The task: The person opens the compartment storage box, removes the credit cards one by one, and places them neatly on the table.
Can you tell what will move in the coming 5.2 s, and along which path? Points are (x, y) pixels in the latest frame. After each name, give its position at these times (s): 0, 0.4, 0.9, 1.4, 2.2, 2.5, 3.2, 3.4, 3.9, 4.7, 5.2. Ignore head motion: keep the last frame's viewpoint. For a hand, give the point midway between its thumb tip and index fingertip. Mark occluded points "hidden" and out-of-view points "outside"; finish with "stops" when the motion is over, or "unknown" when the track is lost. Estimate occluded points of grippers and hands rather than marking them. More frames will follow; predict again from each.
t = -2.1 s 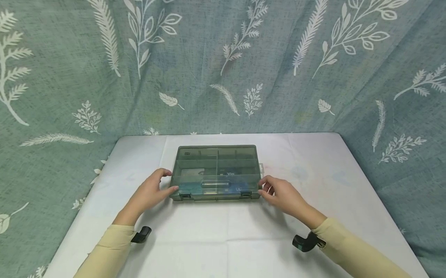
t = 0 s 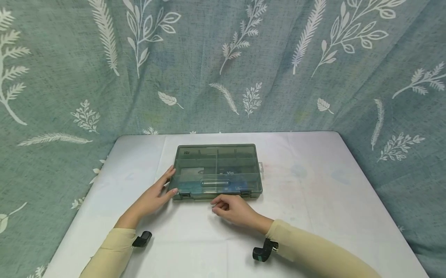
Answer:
right hand: (203, 207) (195, 208) (187, 207) (181, 206) (175, 204) (175, 200) (174, 197) (174, 197) (173, 197) (173, 197) (173, 202)

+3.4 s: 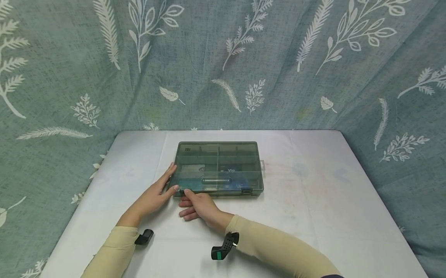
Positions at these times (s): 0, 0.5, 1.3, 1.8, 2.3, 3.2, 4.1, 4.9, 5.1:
right hand: (175, 194) (174, 194) (174, 194) (174, 199) (176, 200) (188, 197) (207, 198) (224, 194) (227, 194)

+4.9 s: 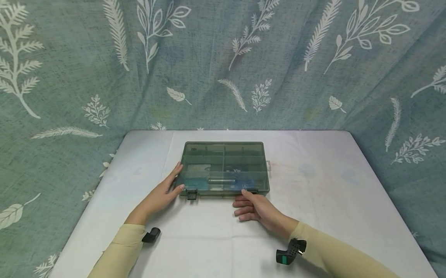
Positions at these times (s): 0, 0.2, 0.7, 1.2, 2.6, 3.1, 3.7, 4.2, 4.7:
right hand: (230, 194) (232, 194) (237, 194) (237, 197) (243, 202) (252, 200) (263, 183) (258, 178) (255, 180)

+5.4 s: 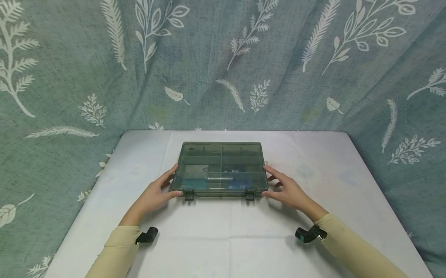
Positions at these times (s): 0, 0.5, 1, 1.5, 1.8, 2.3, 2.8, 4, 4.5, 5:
translucent green compartment storage box: (221, 170) (220, 172) (220, 176) (219, 180) (218, 183) (217, 189) stops
left hand: (172, 177) (169, 177) (165, 173) (162, 170) (160, 169) (157, 165) (155, 158) (156, 137) (158, 127) (162, 124)
right hand: (254, 179) (255, 179) (257, 177) (260, 174) (261, 172) (263, 167) (263, 161) (261, 139) (259, 131) (257, 125)

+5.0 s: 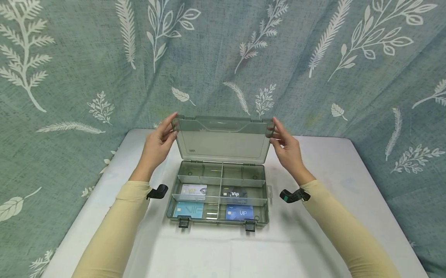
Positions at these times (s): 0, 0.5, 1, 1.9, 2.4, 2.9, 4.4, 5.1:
left hand: (169, 123) (170, 124) (173, 134) (176, 146) (177, 152) (178, 155) (178, 161) (176, 171)
right hand: (263, 128) (263, 132) (260, 140) (257, 149) (255, 152) (254, 156) (255, 160) (254, 166)

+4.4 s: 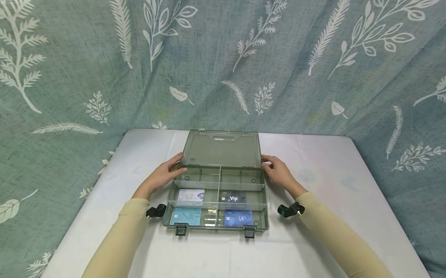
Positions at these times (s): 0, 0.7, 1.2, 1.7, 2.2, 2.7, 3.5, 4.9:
left hand: (177, 161) (175, 172) (171, 183) (171, 189) stops
right hand: (254, 159) (253, 166) (250, 172) (245, 184) (239, 189) (235, 192) (236, 190) (221, 188)

